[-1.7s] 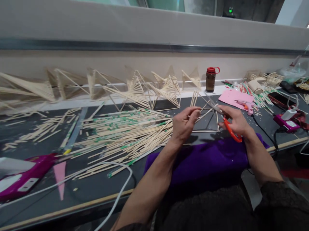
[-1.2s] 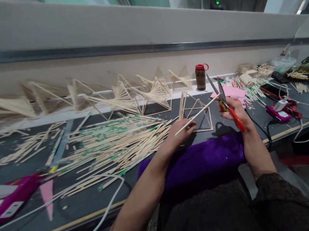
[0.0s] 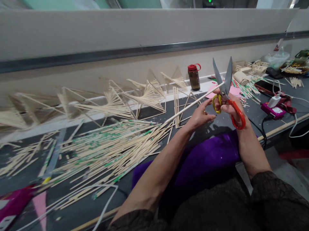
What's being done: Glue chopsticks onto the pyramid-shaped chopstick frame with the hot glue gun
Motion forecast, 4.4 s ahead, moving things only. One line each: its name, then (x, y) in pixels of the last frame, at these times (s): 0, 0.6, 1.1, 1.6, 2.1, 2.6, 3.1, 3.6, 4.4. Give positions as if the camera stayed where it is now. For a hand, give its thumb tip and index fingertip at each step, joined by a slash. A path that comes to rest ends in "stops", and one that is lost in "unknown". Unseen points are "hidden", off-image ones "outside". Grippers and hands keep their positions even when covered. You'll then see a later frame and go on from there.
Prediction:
scissors with red and yellow handles: (226, 97) (226, 95) (214, 100) (202, 111) (201, 115) stops
wooden chopstick: (193, 104) (195, 98) (187, 110) (188, 111) (184, 116) (187, 117) hidden hidden hidden
left hand: (214, 117)/(213, 101) (204, 217)/outside (175, 222)/outside (193, 110)/(194, 111) (189, 114)/(193, 116) (191, 114)/(195, 116) (191, 115)/(193, 121) (190, 113)/(191, 115) (192, 113)/(190, 124)
right hand: (221, 106)/(211, 92) (221, 103)/(211, 90) (211, 114)/(202, 100) (202, 122)/(197, 108) (199, 127)/(194, 110) (198, 128)/(193, 110) (201, 125)/(193, 113) (198, 127)/(194, 109) (198, 129)/(192, 110)

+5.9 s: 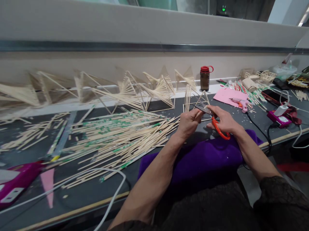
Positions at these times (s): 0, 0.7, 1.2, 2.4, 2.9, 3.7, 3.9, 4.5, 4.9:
scissors with red and yellow handles: (211, 115) (211, 115) (210, 113) (213, 117) (213, 114) (236, 102) (228, 101) (226, 107) (226, 107)
wooden chopstick: hidden hidden (198, 113) (198, 114) (197, 114) (207, 119) (208, 119) (195, 125) (195, 121)
left hand: (204, 112)/(202, 121) (204, 112)/(202, 118) (202, 111)/(200, 114) (209, 112)/(206, 120) (204, 111)/(205, 117) (211, 118)/(213, 122) (212, 118)/(214, 122) (197, 102)/(201, 105) (193, 99)/(198, 101)
right hand: (208, 126)/(204, 108) (209, 123)/(204, 110) (207, 122)/(210, 107) (208, 127)/(203, 108) (212, 120)/(207, 117) (228, 105)/(236, 96) (225, 107)/(232, 100) (221, 98)/(221, 99) (200, 110)/(201, 114)

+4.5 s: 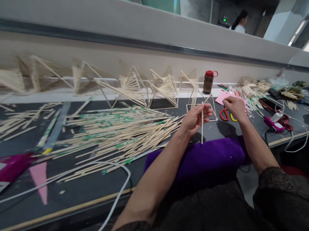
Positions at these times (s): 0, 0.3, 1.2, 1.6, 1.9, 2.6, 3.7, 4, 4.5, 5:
wooden chopstick: (202, 124) (203, 121) (221, 101) (220, 100) (215, 98) (214, 119) (215, 102) (217, 99) (206, 95) (198, 101)
left hand: (206, 103)/(209, 107) (203, 101)/(207, 103) (218, 120)/(218, 120) (218, 120)/(214, 122) (217, 123)/(210, 123) unknown
right hand: (225, 102)/(224, 103) (211, 111)/(210, 114) (220, 94)/(221, 99) (216, 98)/(215, 102) (213, 96)/(210, 104) (208, 104)/(203, 115) (211, 98)/(210, 104) (217, 91)/(217, 88) (206, 74)/(210, 78) (199, 85)/(202, 86)

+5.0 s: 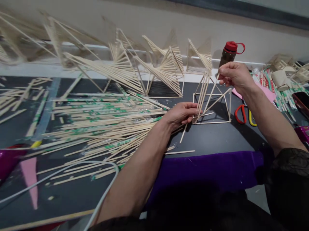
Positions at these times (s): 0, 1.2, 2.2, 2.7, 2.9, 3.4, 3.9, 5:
wooden chopstick: (211, 95) (207, 99) (206, 98) stops
right hand: (216, 69)/(221, 72) (210, 76)/(215, 79) (209, 81)/(212, 81) (210, 80)/(210, 81) stops

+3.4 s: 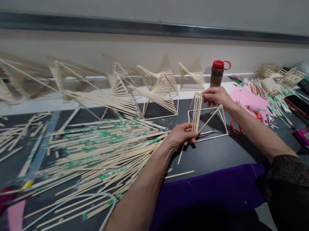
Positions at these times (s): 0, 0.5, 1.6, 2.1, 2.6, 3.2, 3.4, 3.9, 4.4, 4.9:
left hand: (200, 134)/(199, 130) (200, 134)/(198, 129) (201, 134)/(199, 131) (201, 135)/(199, 131) (200, 125)/(198, 127) (203, 127)/(201, 124) (203, 125)/(201, 124) (203, 124)/(201, 123) stops
right hand: (202, 97)/(201, 97) (202, 97)/(200, 97) (201, 96)/(201, 97) (201, 96)/(202, 97) (200, 96)/(202, 97) (200, 96)/(202, 97) (200, 97)/(202, 98) (201, 96)/(201, 97) (202, 97)/(200, 98) (216, 91)/(213, 91)

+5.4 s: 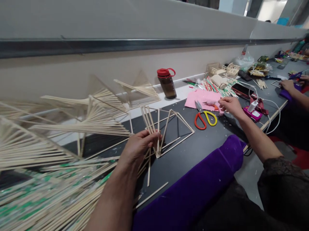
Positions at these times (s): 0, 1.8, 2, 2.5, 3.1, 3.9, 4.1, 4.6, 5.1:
pink hot glue gun: (215, 105) (214, 104) (218, 101) (219, 87) (170, 88) (168, 94) stops
right hand: (219, 104)/(217, 107) (219, 110)/(221, 110) (222, 106)/(224, 109) (215, 98)/(217, 98) (169, 97)/(173, 99) (168, 100)/(172, 104) (164, 101)/(172, 104) stops

